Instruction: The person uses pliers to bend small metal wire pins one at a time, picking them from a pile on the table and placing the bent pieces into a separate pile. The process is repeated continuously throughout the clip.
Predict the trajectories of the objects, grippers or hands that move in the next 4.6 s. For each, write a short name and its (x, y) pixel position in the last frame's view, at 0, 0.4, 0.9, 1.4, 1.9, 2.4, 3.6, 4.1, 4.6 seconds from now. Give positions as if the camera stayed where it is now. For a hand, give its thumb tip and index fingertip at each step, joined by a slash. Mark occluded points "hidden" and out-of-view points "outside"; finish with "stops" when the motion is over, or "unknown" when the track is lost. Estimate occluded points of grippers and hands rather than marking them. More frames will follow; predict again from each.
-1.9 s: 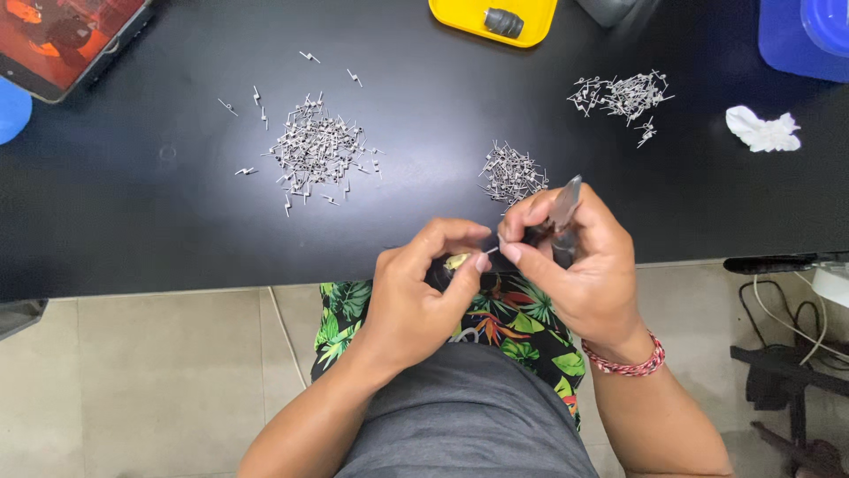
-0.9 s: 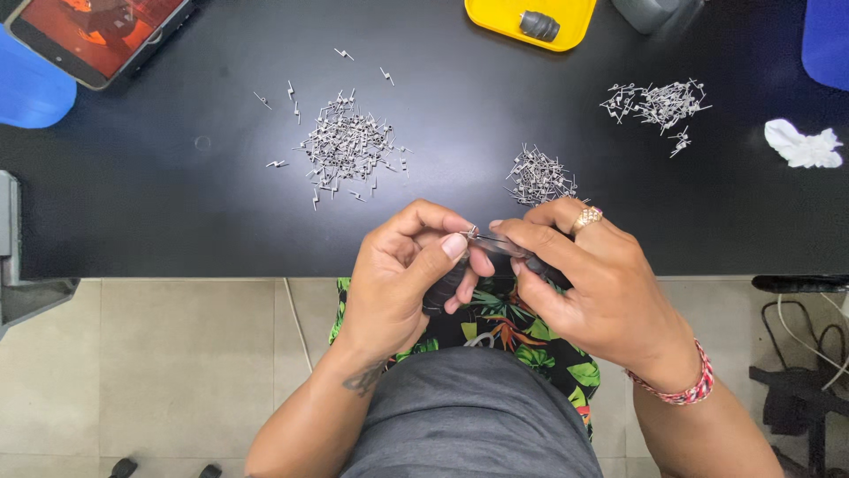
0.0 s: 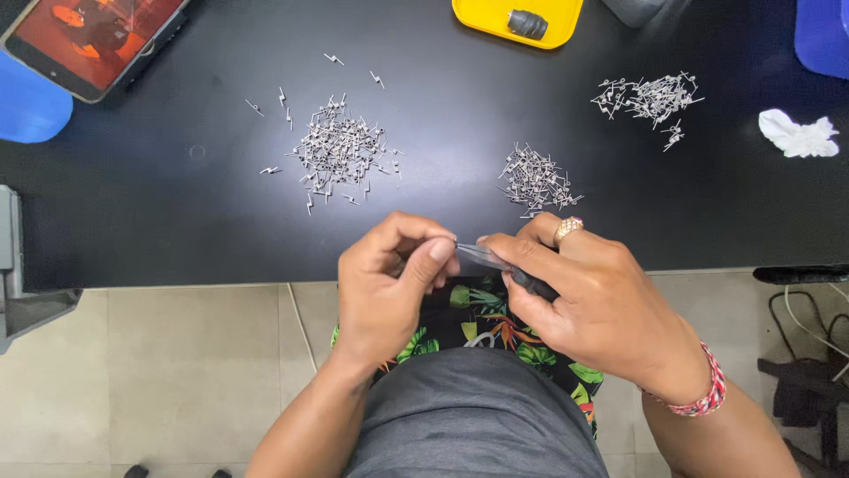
black-handled pliers: (513, 271) (516, 276) (529, 268) (511, 278) (615, 203) (613, 220) (570, 242) (524, 252) (522, 257)
black chuck tool with brass tip: (427, 288) (432, 307) (428, 292) (418, 283) (407, 275) (398, 267) (479, 265) (438, 281) (444, 279)
small coiled wire pin: (455, 243) (454, 251) (449, 245) (455, 266) hidden hidden hidden hidden hidden
small coiled wire pin: hidden hidden hidden hidden hidden hidden (518, 252) (468, 228) (472, 234)
left hand: (446, 241)/(448, 247) (453, 269)/(435, 270) (447, 253)/(445, 219) (447, 270)/(447, 265) (315, 156)/(299, 158) (409, 226)/(414, 220) (503, 261)/(503, 241) (457, 235)/(467, 231) (462, 239)/(468, 237)
right hand: (518, 273)/(480, 249) (512, 274)/(482, 253) (525, 267)/(499, 240) (511, 271)/(487, 249) (609, 209)/(603, 195) (618, 220)/(602, 209) (534, 254)/(542, 232) (525, 255)/(497, 228) (523, 261)/(494, 237)

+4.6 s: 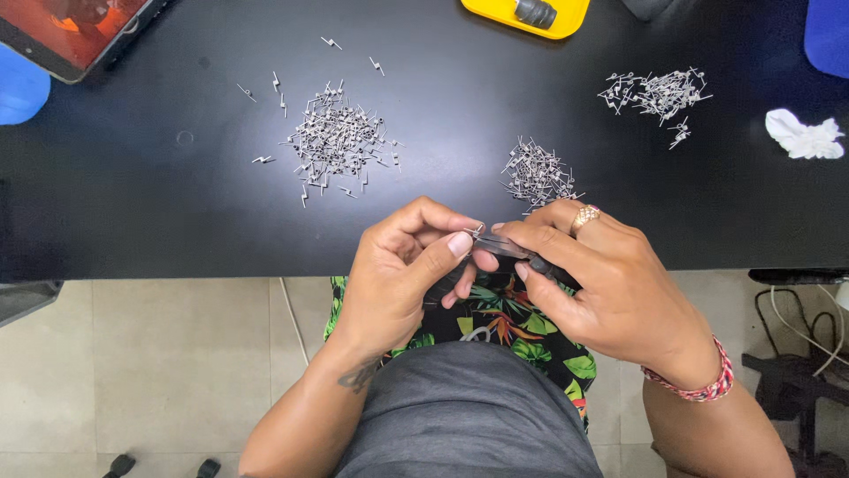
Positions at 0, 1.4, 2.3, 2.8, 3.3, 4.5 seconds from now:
black-handled pliers: (528, 258) (537, 271) (533, 273) (531, 284) (541, 276) (617, 230)
black chuck tool with brass tip: (447, 279) (430, 281) (438, 273) hidden hidden hidden
small coiled wire pin: (476, 232) (482, 248) (478, 253) (474, 267) (450, 252) hidden
left hand: (466, 238)/(473, 236) (467, 268)/(471, 258) (480, 266)/(471, 249) (466, 270)/(473, 256) (443, 259)/(442, 253) (314, 160)/(296, 153)
right hand: (528, 262)/(499, 236) (531, 272)/(508, 249) (524, 272)/(500, 253) (528, 278)/(501, 264) (542, 270)/(515, 248) (604, 230)/(602, 214)

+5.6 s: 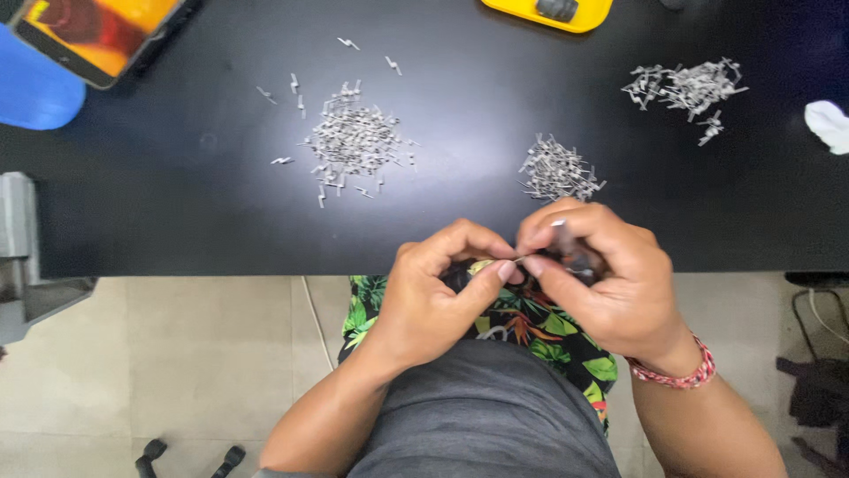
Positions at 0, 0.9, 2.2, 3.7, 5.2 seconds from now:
black-handled pliers: (574, 255) (532, 254) (545, 270) (527, 186) (521, 240)
black chuck tool with brass tip: (468, 272) (448, 281) hidden (439, 239) (435, 270)
small coiled wire pin: (519, 258) (473, 231) (461, 249) hidden hidden
left hand: (508, 265)/(507, 259) (465, 240)/(464, 237) (460, 256)/(454, 226) (459, 240)/(468, 211) (451, 224)/(456, 222)
right hand: (529, 256)/(542, 246) (534, 254)/(513, 227) (544, 263)/(518, 237) (537, 186)/(520, 174) (520, 237)/(497, 211)

